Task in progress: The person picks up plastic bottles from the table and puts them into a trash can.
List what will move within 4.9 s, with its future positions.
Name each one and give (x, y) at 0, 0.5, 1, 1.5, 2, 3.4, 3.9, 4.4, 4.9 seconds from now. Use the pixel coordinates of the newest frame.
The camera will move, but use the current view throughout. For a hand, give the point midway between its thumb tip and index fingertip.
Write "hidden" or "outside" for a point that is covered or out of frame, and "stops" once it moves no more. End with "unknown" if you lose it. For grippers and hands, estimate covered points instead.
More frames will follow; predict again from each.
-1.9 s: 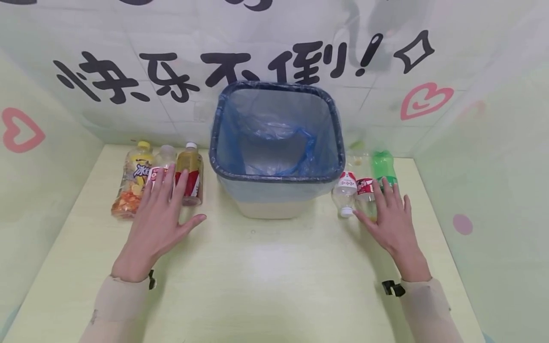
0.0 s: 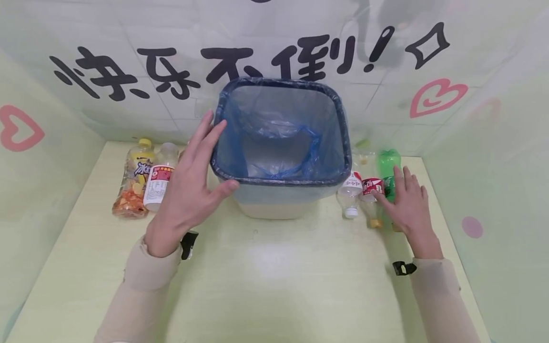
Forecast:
green plastic bottle: (391, 181) (391, 181) (391, 181) (389, 185) (389, 185) (393, 133) (370, 106) (325, 94) (296, 98)
left hand: (223, 150) (231, 131) (226, 133) (225, 136) stops

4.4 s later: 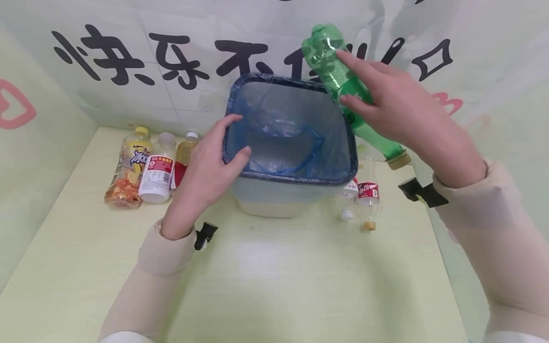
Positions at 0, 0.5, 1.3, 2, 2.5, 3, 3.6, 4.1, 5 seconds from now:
green plastic bottle: (353, 94) (320, 97) (294, 141) (274, 166) stops
right hand: (331, 77) (293, 85) (270, 104) (291, 99) (338, 97) (381, 104) (380, 132) (379, 149) (361, 175)

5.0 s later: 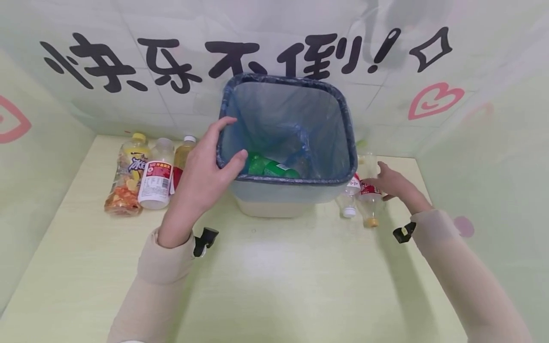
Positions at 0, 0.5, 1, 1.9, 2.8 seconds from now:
clear cola bottle with red label and yellow cap: (369, 188) (368, 185) (390, 180) (417, 127) (326, 91)
right hand: (362, 172) (359, 172) (376, 163) (397, 105) (295, 69)

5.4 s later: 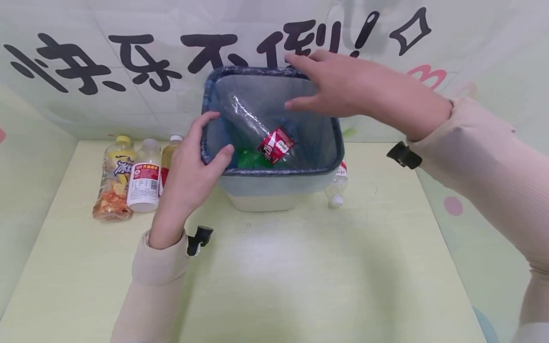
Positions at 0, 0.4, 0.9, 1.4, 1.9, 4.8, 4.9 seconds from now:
left hand: (217, 128) (218, 127) (215, 120) (216, 126) (223, 137) stops
right hand: (279, 81) (314, 72) (341, 72) (352, 91) (342, 115) unknown

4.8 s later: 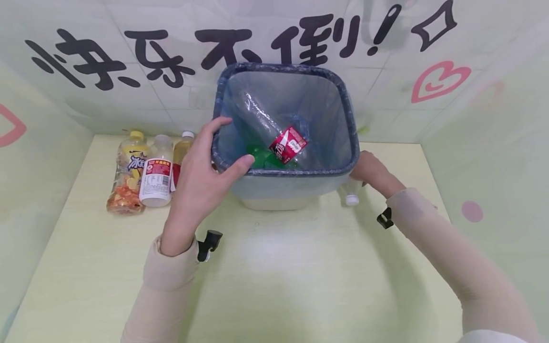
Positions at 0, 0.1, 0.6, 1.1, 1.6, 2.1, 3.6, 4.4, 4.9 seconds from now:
clear water bottle with red-white label and white cap: hidden hidden (399, 124) (392, 87) (334, 72) (330, 87) (312, 106) (326, 102) (321, 110)

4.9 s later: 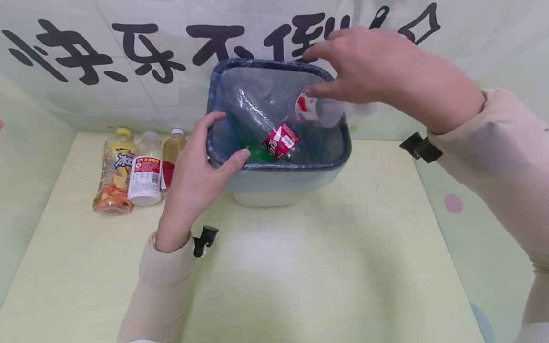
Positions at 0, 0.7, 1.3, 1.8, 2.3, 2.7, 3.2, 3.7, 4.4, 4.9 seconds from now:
clear water bottle with red-white label and white cap: (314, 108) (311, 124) (311, 124) (311, 124) (311, 124) (311, 124) (308, 123) (305, 127) (291, 129) (291, 129)
left hand: (228, 131) (224, 126) (161, 139) (103, 164) (95, 173) (91, 176) (92, 178) (97, 180) (106, 181) (99, 158)
right hand: (303, 76) (304, 67) (301, 62) (305, 75) (329, 85) (331, 108) (327, 99) (322, 100) (330, 98) (330, 98)

